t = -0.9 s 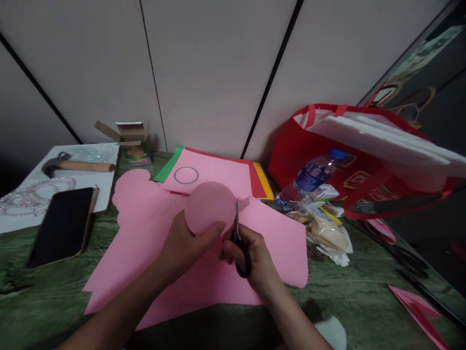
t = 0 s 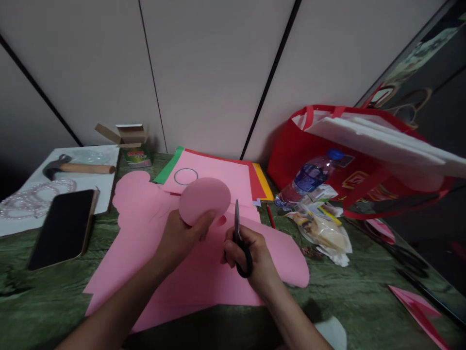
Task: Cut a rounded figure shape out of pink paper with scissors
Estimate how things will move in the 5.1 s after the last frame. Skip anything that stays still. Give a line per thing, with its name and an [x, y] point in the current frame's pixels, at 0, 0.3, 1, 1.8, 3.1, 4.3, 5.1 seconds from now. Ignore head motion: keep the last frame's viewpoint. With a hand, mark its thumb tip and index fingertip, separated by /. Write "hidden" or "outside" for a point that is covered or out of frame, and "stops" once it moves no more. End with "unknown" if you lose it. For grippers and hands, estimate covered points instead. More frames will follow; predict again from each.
black-handled scissors: [239, 240] [240, 240] [239, 237] [226, 256] [235, 237] [231, 245] [237, 242]
pink paper circle: [205, 201] [155, 192] [144, 199] stops
pink paper sheet with cut edges: [258, 245] [258, 245] [228, 272] [232, 259] [243, 244] [216, 203] [213, 207]
left hand: [212, 212]/[202, 236] [173, 189]/[171, 199] [204, 216]/[196, 208] [201, 198]/[202, 199] [210, 237]/[200, 241] [211, 209]/[208, 206] [217, 216]/[210, 211]
right hand: [220, 241]/[227, 246] [221, 241]/[228, 246] [221, 235]/[228, 244] [212, 254]/[213, 239] [236, 234]/[231, 228] [211, 251]/[219, 247] [219, 241]/[225, 247]

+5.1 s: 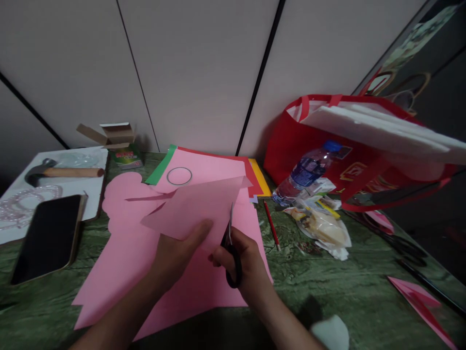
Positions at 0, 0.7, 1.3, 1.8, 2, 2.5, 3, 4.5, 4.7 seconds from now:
right hand: [210, 247]/[219, 251] [211, 248]/[220, 237] [210, 251]/[220, 237] [209, 252]/[218, 242] [209, 251]/[217, 243] [209, 248]/[220, 247] stops

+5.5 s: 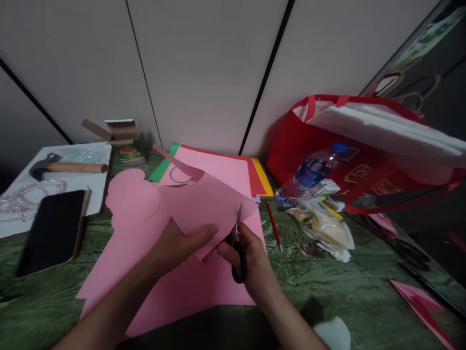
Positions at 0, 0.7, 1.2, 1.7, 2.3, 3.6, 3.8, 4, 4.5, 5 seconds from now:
black-handled scissors: [237, 243] [236, 241] [236, 241] [236, 241] [235, 243] [235, 248] [228, 249] [226, 249] [228, 248] [230, 247]
pink paper sheet with cut edges: [206, 206] [205, 207] [205, 206] [207, 205] [207, 205] [209, 203] [204, 208] [205, 205] [214, 207] [216, 208]
left hand: [216, 227]/[216, 234] [215, 228]/[212, 235] [213, 224]/[211, 231] [212, 220]/[209, 231] [207, 214]/[203, 218] [233, 242]/[234, 269] [214, 224]/[218, 267] [206, 213]/[204, 236] [212, 215]/[210, 219] [213, 218]/[216, 232]
right hand: [214, 248]/[228, 241] [215, 242]/[221, 241] [215, 245]/[222, 241] [215, 244]/[222, 241] [214, 247]/[222, 243] [211, 246]/[222, 245] [207, 248]/[216, 249] [205, 251]/[214, 248] [205, 250]/[209, 243] [208, 250]/[215, 248]

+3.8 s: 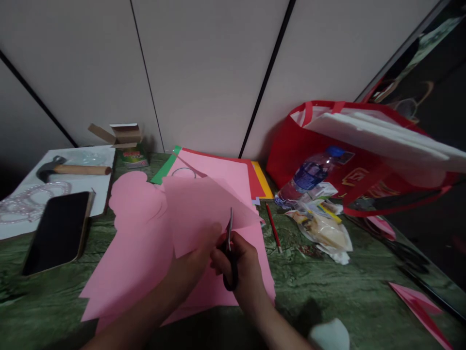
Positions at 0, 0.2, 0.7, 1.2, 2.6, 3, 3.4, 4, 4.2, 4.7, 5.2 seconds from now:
pink paper sheet with cut edges: [206, 209] [207, 207] [215, 208] stops
left hand: [215, 224]/[219, 265] [208, 214]/[205, 236] [213, 216]/[212, 219] [215, 218]/[217, 232] [215, 219]/[213, 243] [212, 219]/[215, 236] [214, 220]/[214, 244] [213, 218]/[212, 242] [216, 219]/[215, 247] [211, 219]/[209, 238] [209, 216]/[211, 220]

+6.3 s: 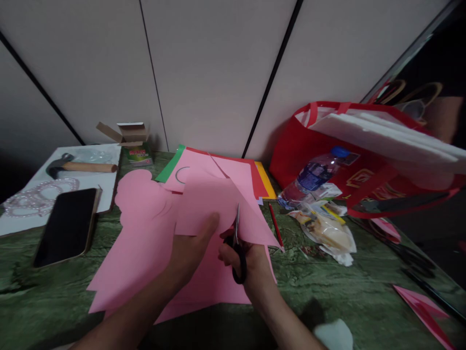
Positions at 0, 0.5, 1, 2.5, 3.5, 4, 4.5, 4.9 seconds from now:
black-handled scissors: [237, 243] [237, 243] [236, 243] [231, 243] [219, 253] [226, 250] [228, 252] [237, 243]
pink paper sheet with cut edges: [220, 203] [220, 203] [220, 202] [192, 197] [207, 196] [222, 204] [229, 207] [232, 206]
left hand: [215, 212]/[209, 209] [214, 212]/[212, 212] [212, 211]/[210, 209] [202, 206]/[200, 204] [200, 205]/[206, 205] [208, 207]/[206, 224] [210, 207]/[209, 221] [217, 210]/[215, 227]
right hand: [214, 248]/[223, 238] [217, 248]/[223, 238] [217, 247]/[223, 239] [220, 240]/[216, 222] [203, 265]/[207, 262] [210, 255]/[211, 251] [213, 258]/[208, 249] [222, 242]/[220, 242]

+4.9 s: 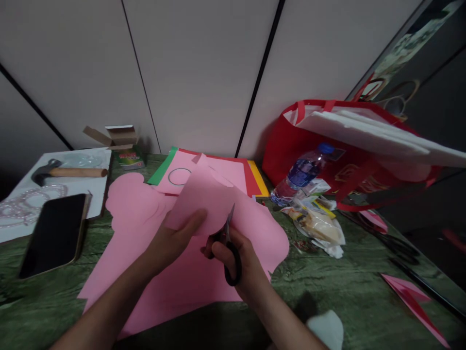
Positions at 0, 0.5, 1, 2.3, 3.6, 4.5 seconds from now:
left hand: [207, 211]/[206, 227] [208, 212]/[207, 227] [208, 212]/[206, 229] [210, 213]/[210, 234] [205, 209]/[202, 219] [202, 206]/[201, 212]
right hand: [212, 242]/[211, 242] [209, 244]/[212, 242] [209, 243]/[213, 242] [212, 242]/[214, 246] [211, 242]/[215, 248] [210, 243]/[216, 250]

